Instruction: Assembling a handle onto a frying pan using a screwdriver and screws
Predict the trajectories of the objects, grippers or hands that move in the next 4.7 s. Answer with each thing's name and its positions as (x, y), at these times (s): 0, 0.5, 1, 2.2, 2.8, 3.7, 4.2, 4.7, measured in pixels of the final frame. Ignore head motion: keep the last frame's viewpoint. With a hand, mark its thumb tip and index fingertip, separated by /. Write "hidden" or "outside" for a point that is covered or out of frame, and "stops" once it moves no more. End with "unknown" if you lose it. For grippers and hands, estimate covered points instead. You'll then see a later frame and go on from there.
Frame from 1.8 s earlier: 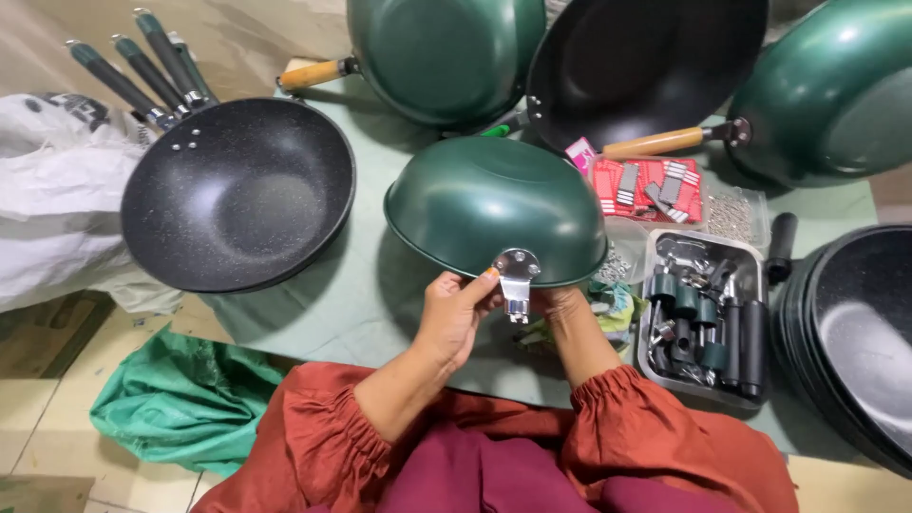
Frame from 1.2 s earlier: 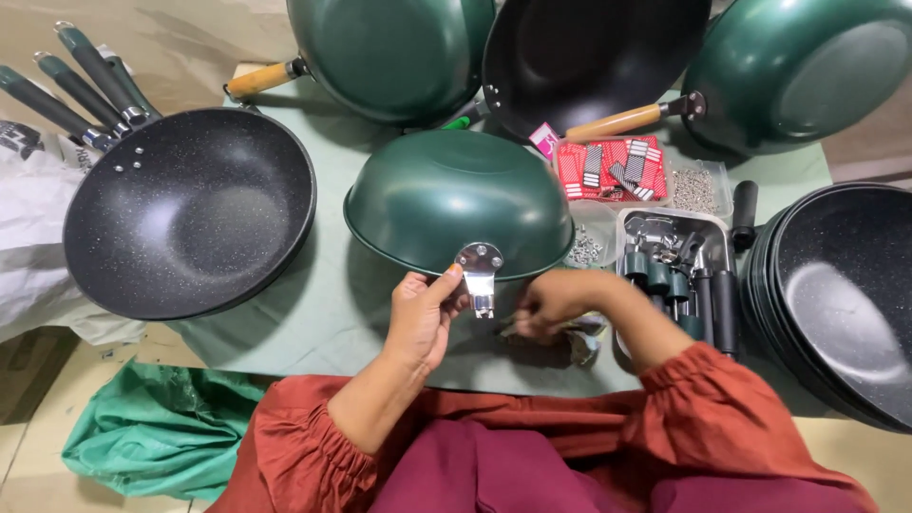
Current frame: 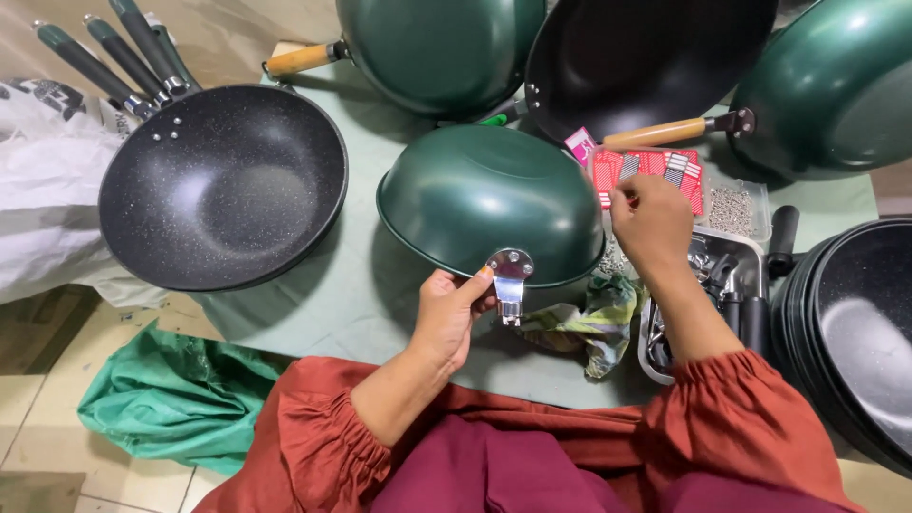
left hand: (489, 273)/(482, 266) (500, 270)/(494, 265) (503, 269)/(498, 262) (501, 269)/(500, 265) (503, 267)/(501, 265) (503, 269)/(502, 272) stops
right hand: (612, 200)/(615, 198) (514, 250)/(514, 259) (511, 262)/(508, 264) (511, 256)/(521, 270) (511, 261)/(518, 270) (512, 258)/(527, 273) stops

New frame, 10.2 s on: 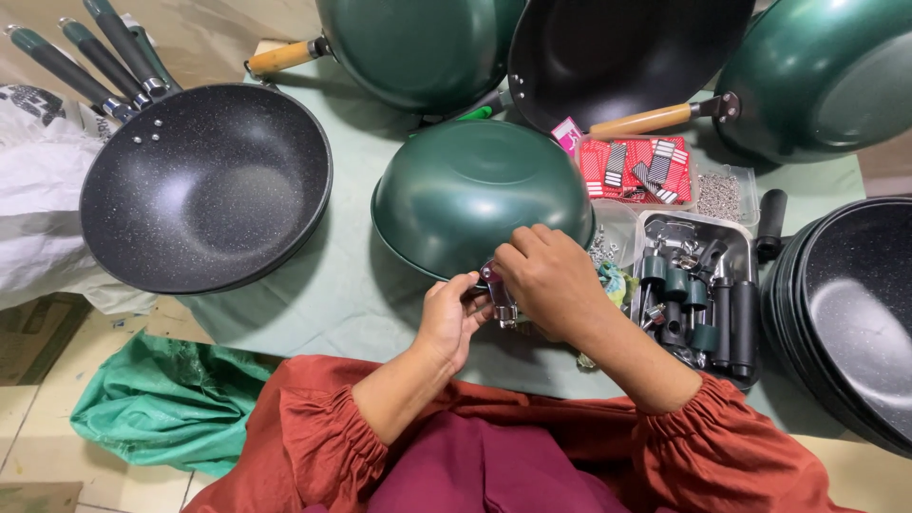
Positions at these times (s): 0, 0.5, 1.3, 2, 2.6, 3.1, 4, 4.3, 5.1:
right hand: (496, 258)/(514, 267) (497, 260)/(516, 266) (500, 259)/(519, 263) (502, 261)/(517, 263) (494, 263)/(510, 264) (490, 272)/(502, 283) (536, 252)/(533, 251) (549, 253)/(519, 214) (534, 239)/(512, 187)

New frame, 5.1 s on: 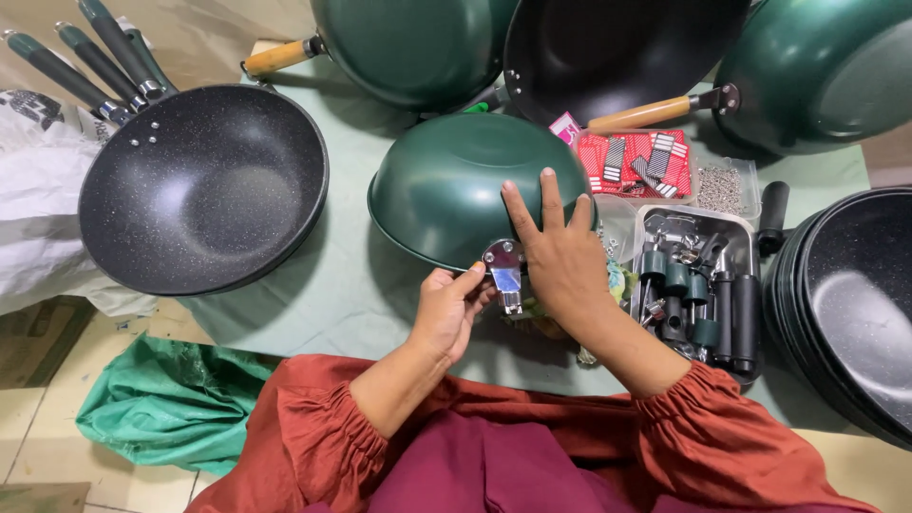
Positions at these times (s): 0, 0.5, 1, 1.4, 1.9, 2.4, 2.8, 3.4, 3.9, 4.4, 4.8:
green wok with metal handle bracket: (480, 190) (474, 182) (463, 172) (480, 157) (481, 203) (469, 232) stops
green and yellow patterned rag: (559, 323) (559, 323) (559, 323) (559, 323) (559, 323) (559, 323) (559, 323) (617, 311) (578, 294) stops
left hand: (483, 266)/(480, 262) (472, 248)/(474, 241) (482, 235)/(485, 237) (489, 252)/(489, 251) (507, 279)/(507, 271) (531, 324)/(529, 309) (528, 329)/(530, 308) (598, 349)/(610, 336) (580, 329)/(580, 325) (575, 358)/(578, 322) (566, 366)/(572, 328)
right hand: (533, 236)/(509, 183) (519, 217)/(502, 181) (540, 202)/(534, 161) (590, 193)/(596, 137) (578, 240)/(573, 234) (555, 267)/(558, 257) (548, 274)/(555, 265) (639, 272)/(633, 271) (597, 296)/(595, 295) (603, 304)/(592, 301) (601, 330)/(574, 314)

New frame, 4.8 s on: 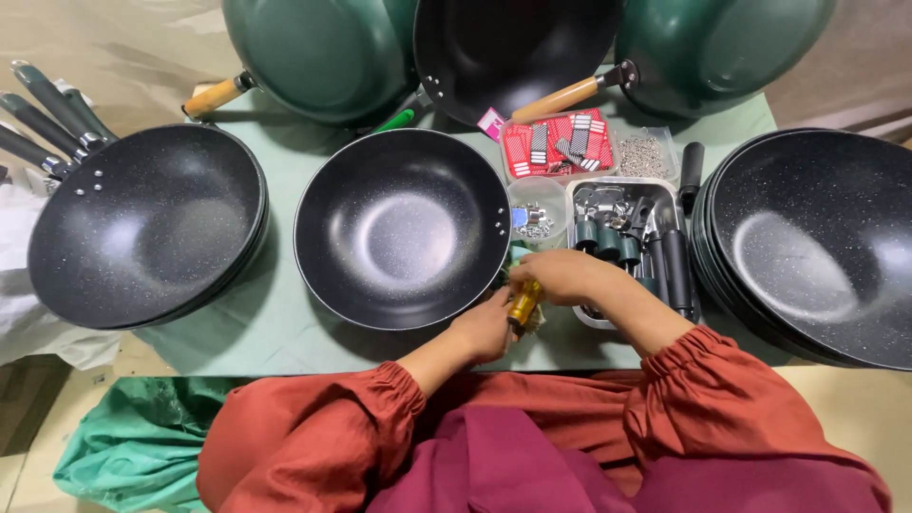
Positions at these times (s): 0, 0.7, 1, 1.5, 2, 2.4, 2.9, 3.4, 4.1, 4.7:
yellow-handled screwdriver: (526, 299) (485, 222) (468, 190) (450, 215) stops
green and yellow patterned rag: (519, 271) (509, 302) stops
left hand: (516, 337)/(519, 302) (474, 218)/(504, 239) (454, 187)/(468, 208) (431, 229)/(428, 217) (431, 228)/(426, 215) (432, 231)/(428, 216) (431, 231)/(427, 216) (429, 227)/(425, 208) (430, 231)/(418, 214) (428, 233)/(417, 220)
right hand: (543, 297)/(517, 287) (479, 244)/(474, 228) (497, 190)/(480, 166) (529, 197)/(524, 186) (529, 209)/(521, 207) (530, 210)/(519, 208) unknown

